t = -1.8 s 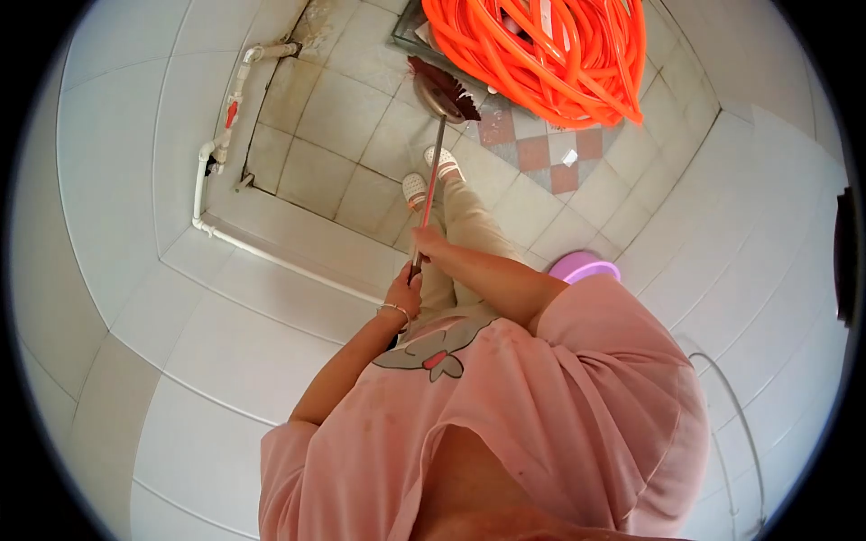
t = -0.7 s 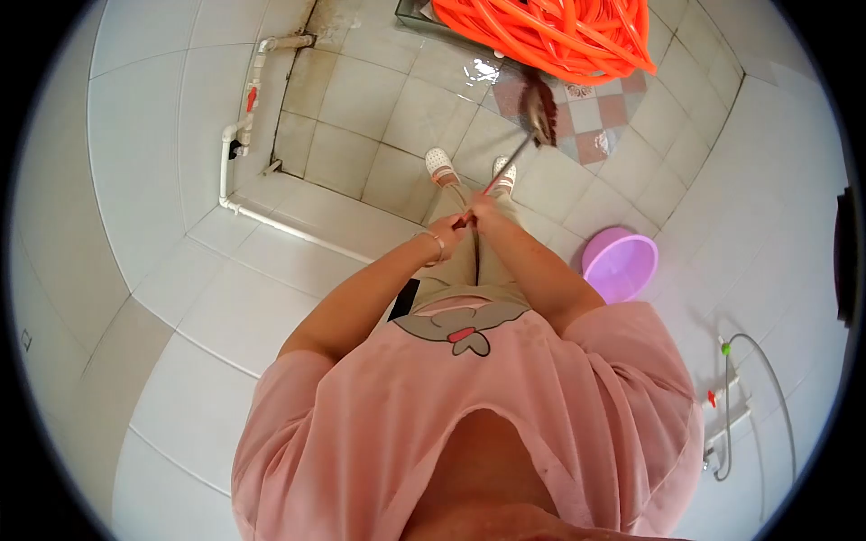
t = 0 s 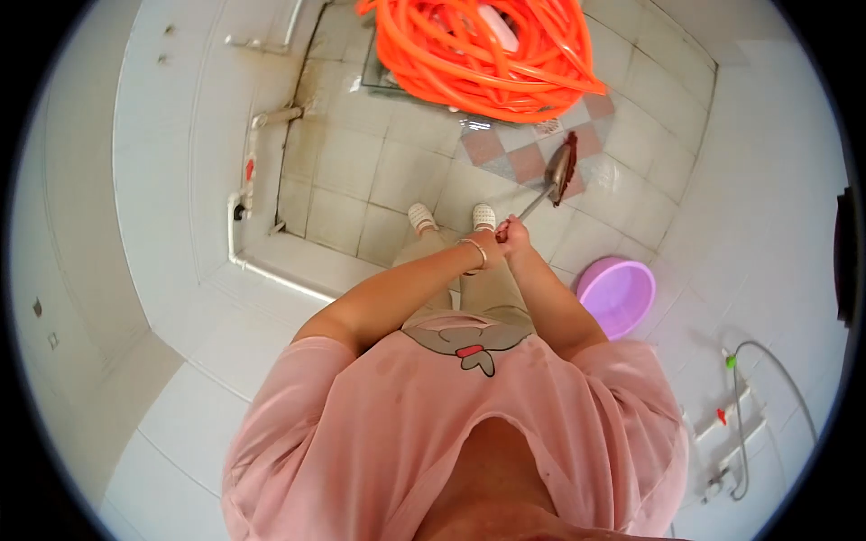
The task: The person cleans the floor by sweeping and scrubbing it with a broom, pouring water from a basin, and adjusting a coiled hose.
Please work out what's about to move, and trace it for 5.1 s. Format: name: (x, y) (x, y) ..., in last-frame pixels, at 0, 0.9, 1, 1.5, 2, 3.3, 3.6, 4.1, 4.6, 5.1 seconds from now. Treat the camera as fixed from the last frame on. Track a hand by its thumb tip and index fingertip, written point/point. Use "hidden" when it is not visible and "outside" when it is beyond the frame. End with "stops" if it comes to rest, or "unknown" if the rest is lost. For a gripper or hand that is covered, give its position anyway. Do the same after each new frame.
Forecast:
broom with dark red bristles and metal handle: (545, 193) (542, 144) (505, 151) (579, 105) (451, 24) stops
rectangular glass tank: (387, 70) (387, 70) (387, 70) (387, 70) (387, 70) (383, 74) (405, 72) (436, 63) (468, 61) (493, 64)
coiled orange hose: (480, 45) (480, 45) (480, 45) (480, 45) (480, 45) (480, 45) (472, 24) (495, 20) (521, 17) (545, 24)
beige plastic basin: hidden hidden hidden hidden hidden hidden hidden (439, 57) (472, 61) (504, 69)
left hand: (507, 250)/(495, 241) (412, 221)/(420, 209) (392, 225)/(395, 221) (464, 154)/(461, 150) (379, 104)/(376, 114) (372, 80)/(372, 82) (389, 83)/(393, 82) (421, 70)/(422, 69) (451, 68)/(453, 72) (487, 77)/(482, 79)
right hand: (511, 213)/(504, 222) (447, 195)/(436, 204) (425, 199)/(414, 206) (521, 172)/(518, 179) (499, 148)/(497, 150) (403, 79)/(404, 80) (420, 73)/(424, 72) (454, 65)/(457, 66) (487, 67)/(489, 67) (519, 75)/(520, 75)

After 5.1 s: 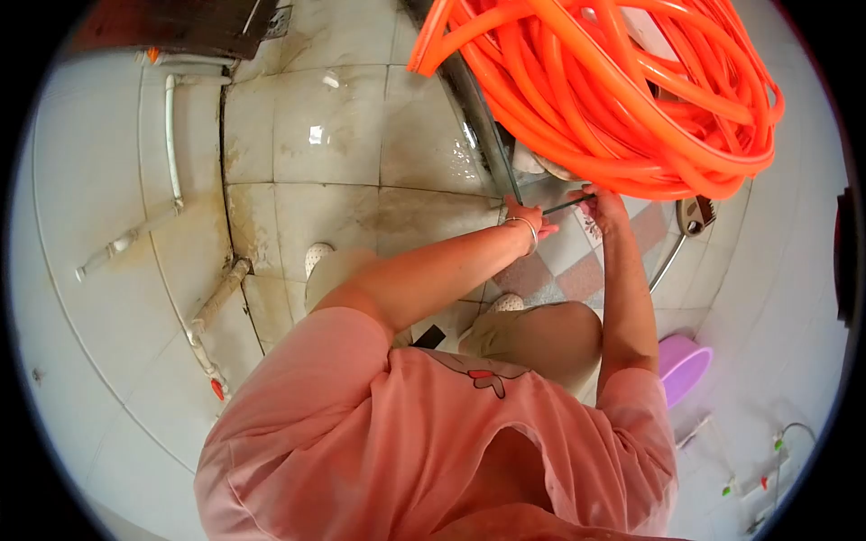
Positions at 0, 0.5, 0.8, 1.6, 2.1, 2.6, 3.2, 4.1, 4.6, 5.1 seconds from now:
broom with dark red bristles and metal handle: (675, 252) (688, 257) (679, 251) (633, 325) (503, 281) (443, 140) (416, 129) (391, 124) (406, 106) (488, 271)
rectangular glass tank: (528, 151) (524, 163) (527, 167) (510, 134) stops
coiled orange hose: (622, 74) (581, 91) (602, 114) (625, 75) stops
left hand: (537, 206)/(525, 204) (509, 178)/(493, 162) (511, 184)/(498, 167) (458, 252)/(446, 246) (404, 315)/(399, 308) (388, 326)/(385, 318) (408, 311)/(412, 300) (402, 309)/(411, 330) (408, 281)/(430, 288) (423, 287)/(432, 288)
right hand: (588, 186)/(586, 182) (654, 279)/(663, 286) (637, 294)/(648, 300) (572, 386)/(563, 394) (536, 394)/(548, 405) (476, 232)/(498, 246) (442, 234)/(453, 251) (389, 220)/(402, 225) (418, 193)/(434, 190) (504, 371)/(514, 371)

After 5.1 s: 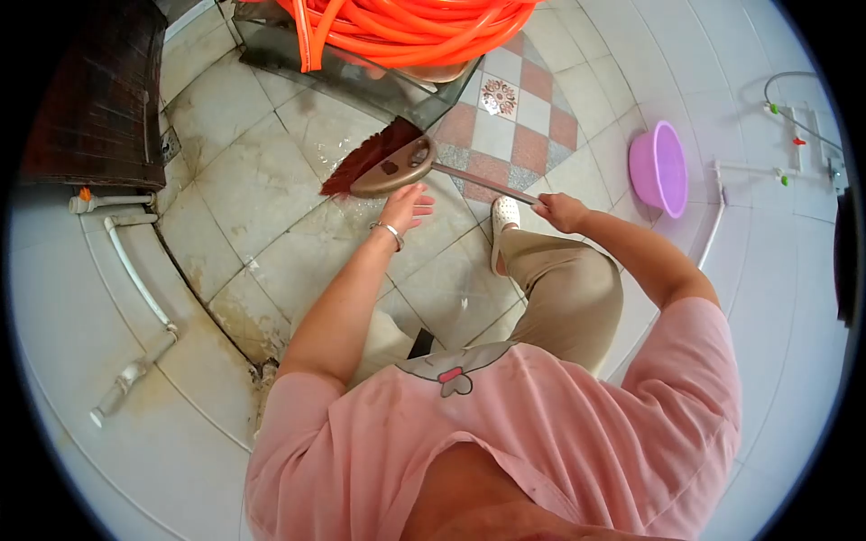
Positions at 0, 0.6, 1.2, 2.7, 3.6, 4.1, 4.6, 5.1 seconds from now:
broom with dark red bristles and metal handle: (457, 173) (484, 168) (327, 117) (315, 144) stops
coiled orange hose: (406, 22) (406, 22) (406, 22) (406, 22) (406, 22) outside outside outside
left hand: (419, 185)/(428, 189) (324, 184)/(346, 185) (308, 194)/(329, 190) (320, 181)/(339, 176) outside outside outside outside
right hand: (537, 206)/(545, 208) (572, 188)/(581, 185) (386, 130)/(405, 127) (420, 242)/(419, 213) (514, 132)/(493, 100) (546, 8)/(539, 11) (536, 10)/(530, 16) outside

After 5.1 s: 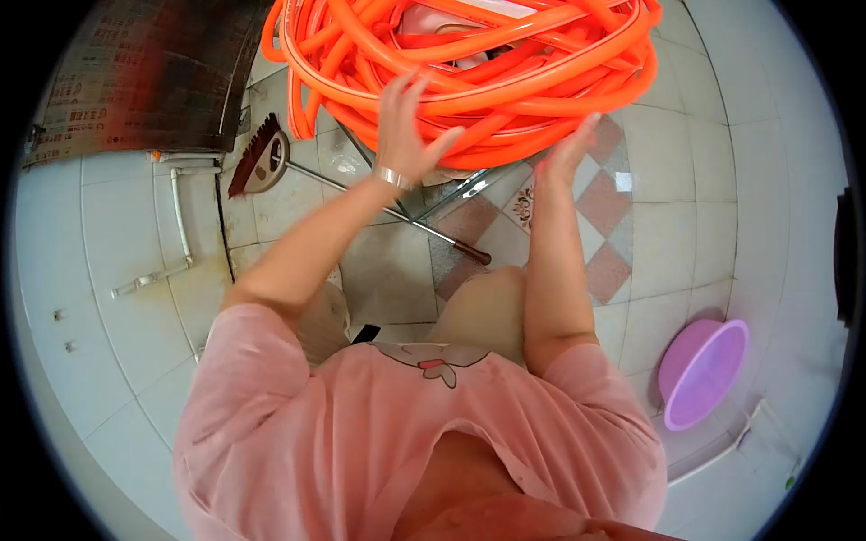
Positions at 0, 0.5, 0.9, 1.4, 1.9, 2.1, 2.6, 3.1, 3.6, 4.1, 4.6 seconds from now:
coiled orange hose: (463, 61) (453, 79) (437, 82) (436, 80) (407, 62) (405, 51) (418, 36) (394, 37) (478, 67) (510, 45) (491, 29)
pale pink plastic basin with tabs: hidden hidden hidden (441, 130) (441, 130) (441, 130) (441, 130) (431, 86) hidden hidden hidden
beige plastic basin: (453, 173) (453, 173) (453, 173) (453, 173) (453, 173) (453, 173) (434, 145) (435, 93) (427, 83) (432, 77) (427, 73)
left hand: (456, 128)/(423, 78) (351, 130)/(380, 107) (344, 121)/(384, 113) (341, 93)/(377, 106) (332, 67)/(365, 80) (324, 56)/(359, 67) (316, 47)/(355, 57) (309, 44)/(357, 51) (293, 42)/(342, 38) (280, 40)/(330, 35) (275, 38)/(331, 33)
right hand: (597, 117)/(591, 108) (405, 118)/(433, 51) (424, 119)/(450, 110) (483, 108)/(475, 99) (492, 119)/(478, 100) (436, 135)/(441, 139) (457, 137)/(460, 153) (483, 84)/(475, 77) (480, 76)/(455, 71) (472, 74)/(456, 68) (459, 69)/(459, 62)

